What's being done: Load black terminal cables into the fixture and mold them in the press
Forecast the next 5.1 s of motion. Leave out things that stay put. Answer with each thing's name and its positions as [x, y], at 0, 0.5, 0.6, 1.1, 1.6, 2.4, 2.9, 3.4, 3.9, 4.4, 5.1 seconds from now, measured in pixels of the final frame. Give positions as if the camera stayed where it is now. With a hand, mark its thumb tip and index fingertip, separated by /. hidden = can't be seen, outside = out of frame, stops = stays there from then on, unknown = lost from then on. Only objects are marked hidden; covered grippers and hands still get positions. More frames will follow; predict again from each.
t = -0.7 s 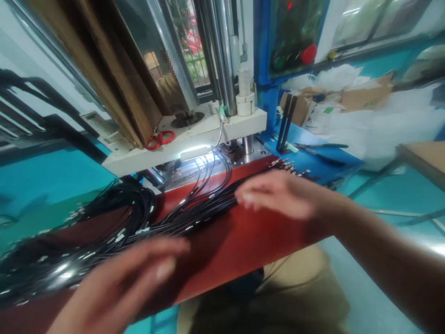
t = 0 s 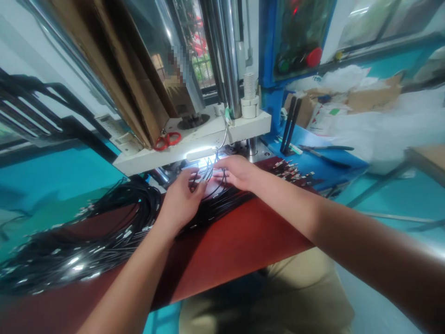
bunch of black terminal cables: [207, 183] [186, 186] [179, 183] [150, 172] stops
bunch of black terminal cables: hidden hidden hidden hidden [202, 210] [195, 209] [194, 207] [200, 212] [195, 210] [200, 196] [205, 186]
left hand: [207, 182]/[202, 171] [235, 244]/[249, 224] [234, 234]/[245, 215] [187, 195]/[197, 196] [182, 228]/[185, 219] [181, 230]/[184, 224] [177, 223]/[178, 220] [185, 237]/[185, 229] [179, 230]/[181, 228] [162, 225]/[166, 221] [220, 193]/[229, 194]
right hand: [212, 167]/[215, 164] [198, 168]/[199, 164] [195, 168]/[198, 162] [232, 213]/[216, 195] [224, 204]/[214, 193] [213, 205]/[220, 208] [213, 201]/[221, 203] [219, 214]/[223, 212] [217, 211]/[218, 209] [250, 172]/[247, 177] [214, 186]/[198, 185]

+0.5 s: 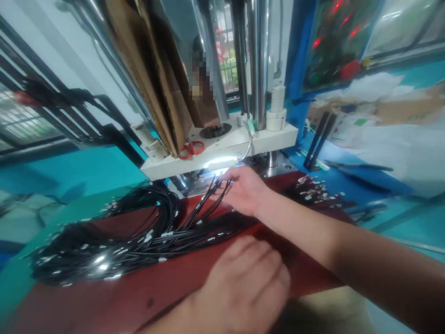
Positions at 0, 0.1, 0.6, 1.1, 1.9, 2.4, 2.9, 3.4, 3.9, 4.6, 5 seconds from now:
bunch of black terminal cables: [212, 199] [207, 195] [183, 184] stops
bunch of black terminal cables: hidden hidden hidden [223, 222] [215, 219] [215, 218] [220, 223] [216, 221] [223, 208] [236, 203] [228, 196]
left hand: [263, 269]/[278, 248] [259, 255]/[271, 235] [209, 205]/[218, 206] [203, 238]/[205, 229] [201, 240]/[203, 234] [198, 233]/[198, 230] [205, 248]/[205, 239] [200, 241]/[200, 238] [187, 236]/[189, 230] [253, 214]/[258, 214] [233, 217]/[242, 209]
right hand: [223, 179]/[224, 175] [221, 179]/[223, 174] [254, 230]/[236, 207] [246, 219]/[235, 205] [234, 218]/[240, 222] [234, 214]/[242, 217] [240, 228]/[243, 226] [239, 225]/[239, 223] [275, 187]/[271, 192] [248, 206]/[229, 202] unknown

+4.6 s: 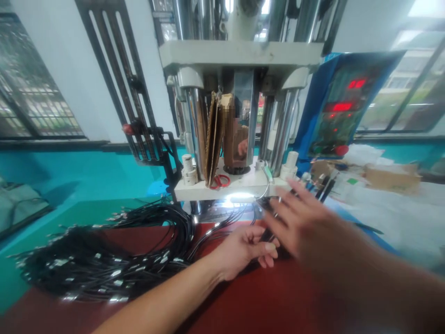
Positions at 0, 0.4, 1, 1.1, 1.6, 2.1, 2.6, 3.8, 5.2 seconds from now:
bunch of black terminal cables: [266, 237] [254, 229] [268, 245] [270, 256] [273, 288] [287, 287] [290, 285] [239, 256] [272, 273]
left hand: [281, 248]/[281, 250] [260, 248]/[264, 244] [272, 268]/[272, 273] [272, 286]/[278, 295] [289, 302]/[292, 313] [292, 283]/[291, 280] [276, 255]/[295, 274] [271, 243]/[283, 263] [282, 281]/[277, 268]

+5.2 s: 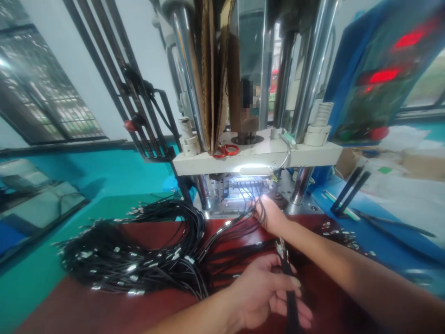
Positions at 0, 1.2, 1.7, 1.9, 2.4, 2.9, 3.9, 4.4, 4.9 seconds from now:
bunch of black terminal cables: [289, 278] [305, 290] [307, 291] [313, 299] [308, 303] [298, 287] [299, 297] [299, 309] [303, 312]
metal fixture bar: hidden [331, 260] [329, 259] [325, 257] [318, 255] [325, 256] [325, 256] [320, 259] [320, 260]
left hand: [302, 290]/[294, 272] [327, 281]/[317, 278] [334, 279]/[325, 281] [349, 293]/[337, 295] [340, 295]/[343, 304] [315, 257]/[311, 261] [330, 281]/[321, 283] [326, 285]/[322, 295] [330, 282]/[325, 293]
right hand: [253, 212]/[252, 212] [345, 261]/[325, 249] [347, 261]/[322, 250] [343, 261]/[322, 249] [337, 263]/[318, 251] [340, 261]/[321, 249] [338, 260]/[319, 248] [334, 262]/[318, 251] [334, 263]/[315, 251]

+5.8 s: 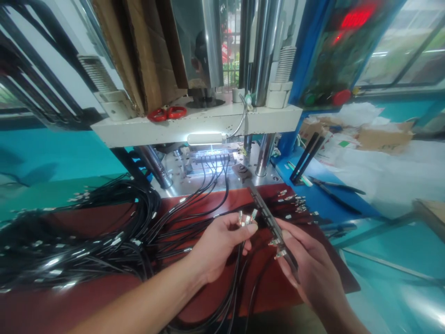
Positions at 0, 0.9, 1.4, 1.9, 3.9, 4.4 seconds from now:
bunch of black terminal cables: [240, 260] [239, 273] [236, 278] [231, 274] hidden [232, 259]
left hand: [259, 226]/[255, 227] [266, 244]/[261, 243] [268, 243]/[261, 249] [258, 227]/[252, 241] unknown
right hand: [283, 232]/[271, 219] [279, 231]/[270, 220] [275, 234]/[269, 223] [273, 233]/[267, 223] [278, 229]/[265, 221] [277, 229]/[267, 219]

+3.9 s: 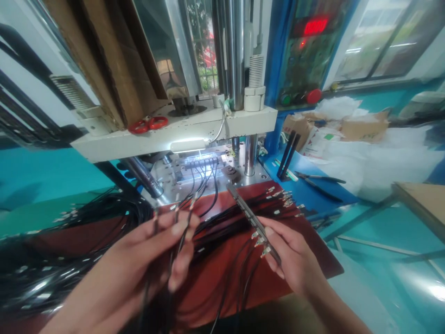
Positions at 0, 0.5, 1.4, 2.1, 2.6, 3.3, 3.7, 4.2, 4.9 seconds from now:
bunch of black terminal cables: hidden [224, 260] [224, 271] [224, 271] [215, 266] [218, 272] [219, 273] [213, 276] [208, 269]
right hand: [265, 226]/[255, 220] [264, 225]/[257, 217] [260, 227]/[255, 220] [258, 230]/[253, 221] [263, 234]/[255, 222] [261, 231]/[253, 225] stops

